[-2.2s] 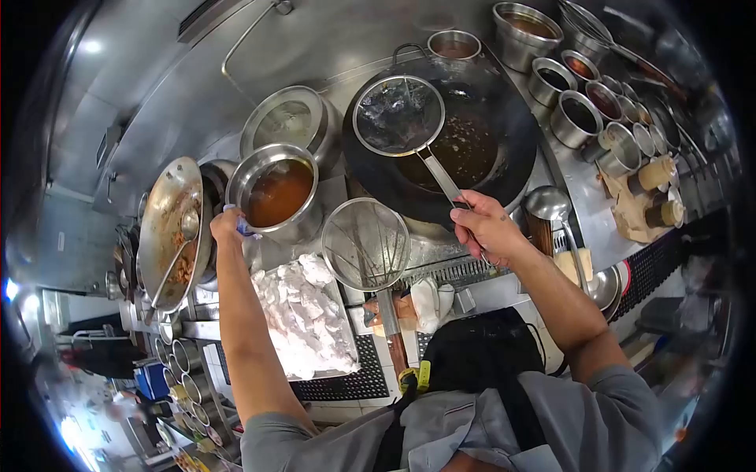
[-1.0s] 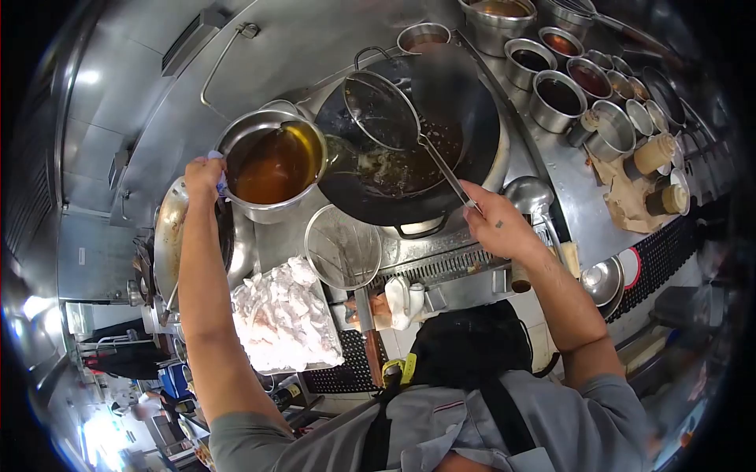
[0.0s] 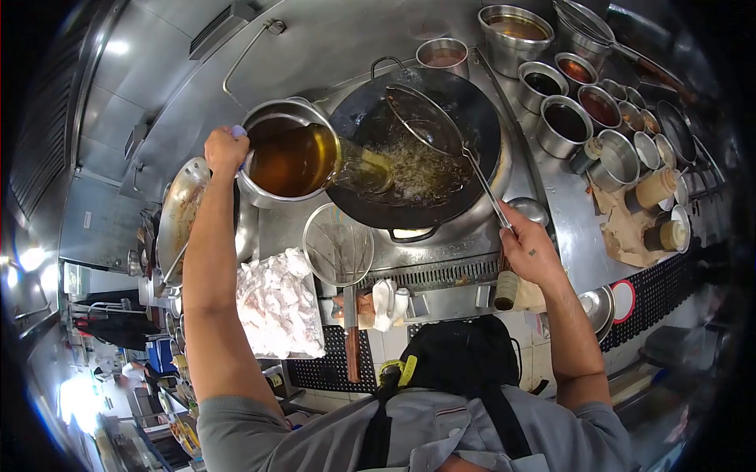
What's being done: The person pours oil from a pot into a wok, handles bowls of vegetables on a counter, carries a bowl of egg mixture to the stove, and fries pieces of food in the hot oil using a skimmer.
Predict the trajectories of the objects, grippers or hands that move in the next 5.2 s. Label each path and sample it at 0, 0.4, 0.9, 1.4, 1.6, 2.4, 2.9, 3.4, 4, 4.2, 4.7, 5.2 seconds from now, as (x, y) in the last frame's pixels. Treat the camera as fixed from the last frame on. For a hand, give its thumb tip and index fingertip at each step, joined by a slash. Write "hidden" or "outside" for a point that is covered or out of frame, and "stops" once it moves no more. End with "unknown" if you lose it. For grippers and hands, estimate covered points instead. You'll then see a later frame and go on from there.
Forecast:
steel oil pot: (288, 153) (292, 153) (296, 150) (299, 150) (301, 149) (305, 151) (310, 151) (312, 152) (314, 152) (313, 152) (279, 167) (247, 189)
fine mesh skimmer with metal handle: (424, 120) (359, 128) (356, 126) (360, 128) (362, 130) (369, 144) (373, 148) (373, 150) (375, 152) (371, 152) (337, 128) (316, 125)
purple cloth: (239, 136) (243, 129) (252, 121) (263, 114) (267, 112) (279, 111) (288, 109) (292, 111) (298, 110) (296, 110) (231, 162) (207, 213)
left hand: (238, 135)/(233, 136) (244, 132)/(235, 131) (252, 127)/(245, 122) (260, 122)/(255, 115) (264, 121)/(259, 114) (274, 121)/(270, 113) (284, 119)/(279, 111) (289, 120)/(283, 111) (296, 120)/(291, 110) (293, 119)/(289, 109) (232, 164)/(229, 163) (204, 203)/(204, 194)
right hand: (508, 234)/(501, 203) (478, 219)/(463, 185) (476, 208)/(459, 173) (480, 213)/(462, 181) (481, 215)/(464, 183) (484, 231)/(468, 199) (484, 236)/(469, 205) (484, 238)/(470, 207) (484, 239)/(471, 208) (483, 239)/(469, 207) (458, 220)/(440, 185) (437, 214)/(423, 178)

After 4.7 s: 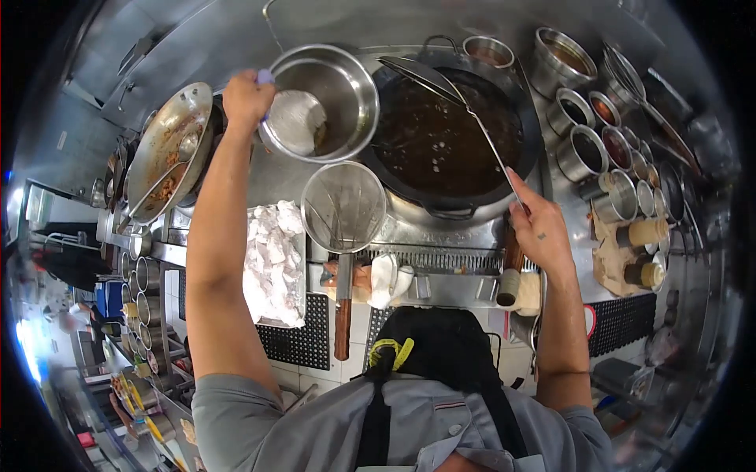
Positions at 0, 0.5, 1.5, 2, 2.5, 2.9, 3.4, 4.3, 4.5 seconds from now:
steel oil pot: (319, 104) (262, 122) (281, 96) (310, 78) (302, 95) (276, 98) (282, 71) (261, 137) (269, 148)
fine mesh skimmer with metal handle: (423, 80) (408, 72) (365, 94) (339, 81) (372, 94) (366, 106) (369, 103) (405, 90) (393, 79)
purple cloth: (265, 83) (208, 138) (237, 71) (267, 47) (240, 82) (221, 79) (253, 60) (220, 166) (234, 177)
left hand: (266, 85)/(260, 83) (207, 126)/(209, 116) (275, 91)/(267, 79) (291, 76)/(288, 62) (247, 89)/(242, 85) (260, 96)/(248, 72) (291, 94)/(291, 81) (220, 155)/(220, 159) (230, 163)/(230, 165)
right hand: (519, 209)/(513, 172) (511, 197)/(504, 159) (448, 191)/(438, 158) (428, 185)/(419, 151) (480, 221)/(472, 185) (456, 202)/(445, 168) (450, 198)/(443, 165) (466, 211)/(460, 179) (440, 203)/(438, 173)

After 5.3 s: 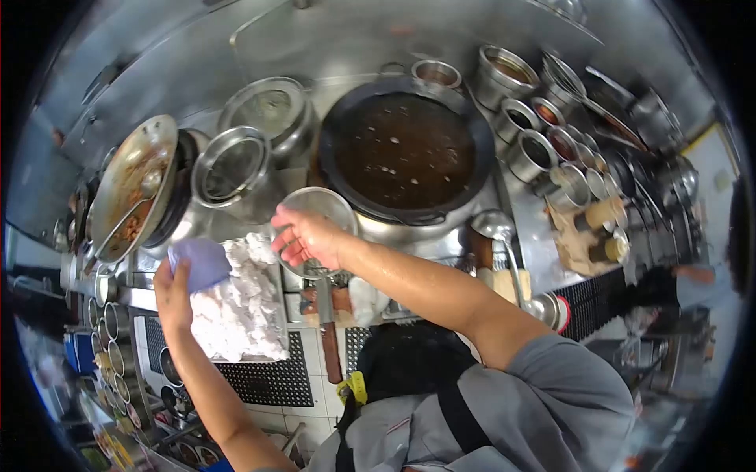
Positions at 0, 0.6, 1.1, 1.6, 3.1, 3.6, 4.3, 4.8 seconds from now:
purple cloth: (201, 263) (433, 281) (427, 288) (426, 292) (421, 290) (421, 290) (421, 290) hidden
left hand: (185, 260)/(188, 251) (422, 296)/(417, 288) (419, 299)/(409, 291) (407, 293)/(402, 284) (394, 317)/(390, 311) (317, 431)/(316, 430) outside/(305, 471) (364, 466)/(365, 463)
right hand: (283, 206)/(276, 226) (467, 290)/(466, 273) (460, 293)/(466, 283) (470, 278)/(474, 266) (530, 324)/(525, 322) (429, 357)/(425, 348) (247, 225)/(258, 230) (190, 258)/(194, 278)

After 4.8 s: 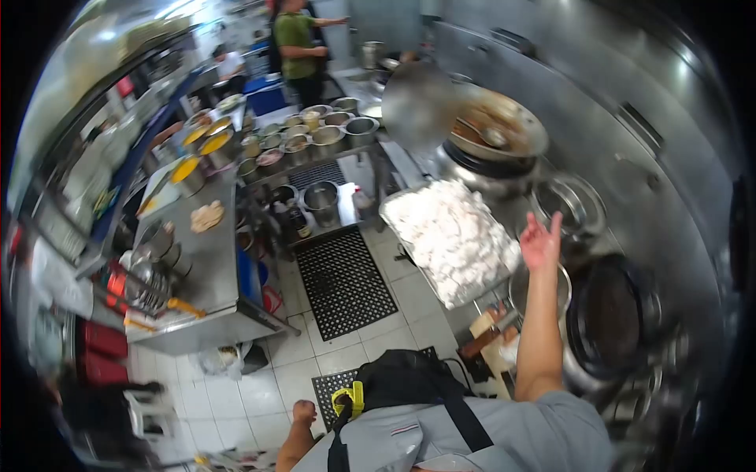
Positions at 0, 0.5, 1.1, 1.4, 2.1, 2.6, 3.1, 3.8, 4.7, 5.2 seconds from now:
empty steel bowl: (154, 240) (154, 240) (154, 240) (154, 240) (154, 240) (155, 249) (156, 250) (171, 261) (198, 261) (198, 261)
left hand: (311, 405)/(313, 406) (314, 428)/(314, 430) (258, 375)/(259, 375) (258, 394)/(263, 397) (147, 241)/(148, 249) (149, 253)/(152, 256) (152, 258)/(154, 259) (168, 273)/(171, 279) (164, 264)/(166, 268) (160, 254)/(162, 257)
right hand: (557, 214)/(540, 219) (469, 245)/(459, 237) (320, 216)/(318, 211) (287, 208)/(286, 206) (177, 224)/(181, 231) (163, 230)/(169, 240) (166, 217)/(173, 226) (146, 213)/(149, 224) (173, 231)/(179, 236) (173, 224)/(176, 229)

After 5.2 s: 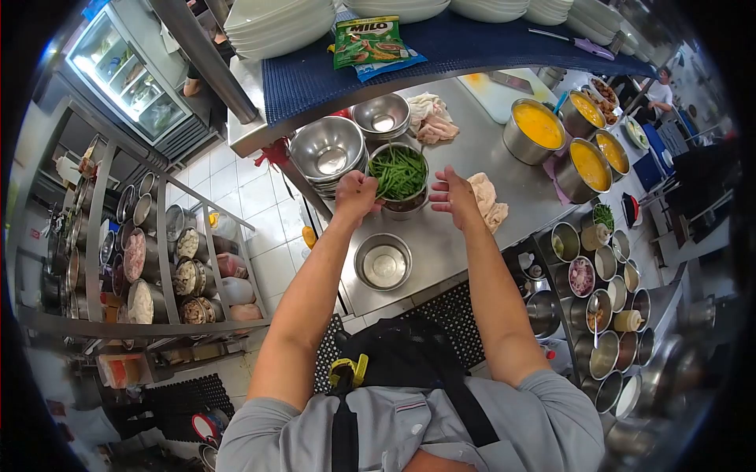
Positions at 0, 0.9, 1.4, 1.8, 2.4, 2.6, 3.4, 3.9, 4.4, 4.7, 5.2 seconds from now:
steel bowl of green beans: (397, 173) (357, 204) (344, 219) (362, 297) outside outside outside outside outside stops
steel bowl of sliced red onions: (404, 208) (404, 208) (414, 198) (464, 351) outside outside outside outside stops
left hand: (374, 179)/(372, 185) (329, 215)/(330, 224) (311, 223)/(311, 232) (334, 284)/(326, 289) outside outside outside outside outside outside outside
right hand: (438, 175)/(436, 177) (413, 190)/(415, 189) (429, 206)/(435, 212) (460, 381)/(455, 381) outside outside outside outside outside stops

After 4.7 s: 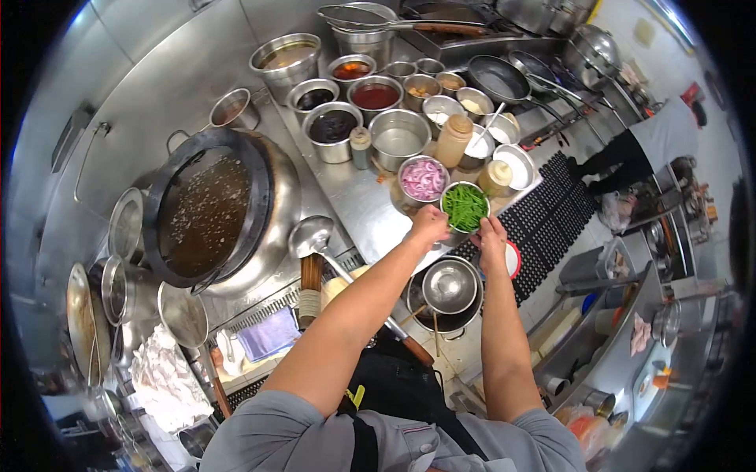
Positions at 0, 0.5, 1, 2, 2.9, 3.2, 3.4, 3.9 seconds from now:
left hand: (446, 214)/(445, 216) (352, 304)/(356, 302) (253, 371)/(256, 366) (293, 457)/(297, 456) outside outside outside outside
right hand: (484, 219)/(480, 214) (473, 246)/(483, 238) (327, 303)/(329, 299) (235, 409)/(233, 402) (330, 362)/(332, 361) (283, 414)/(286, 414) (259, 450)/(260, 450) outside

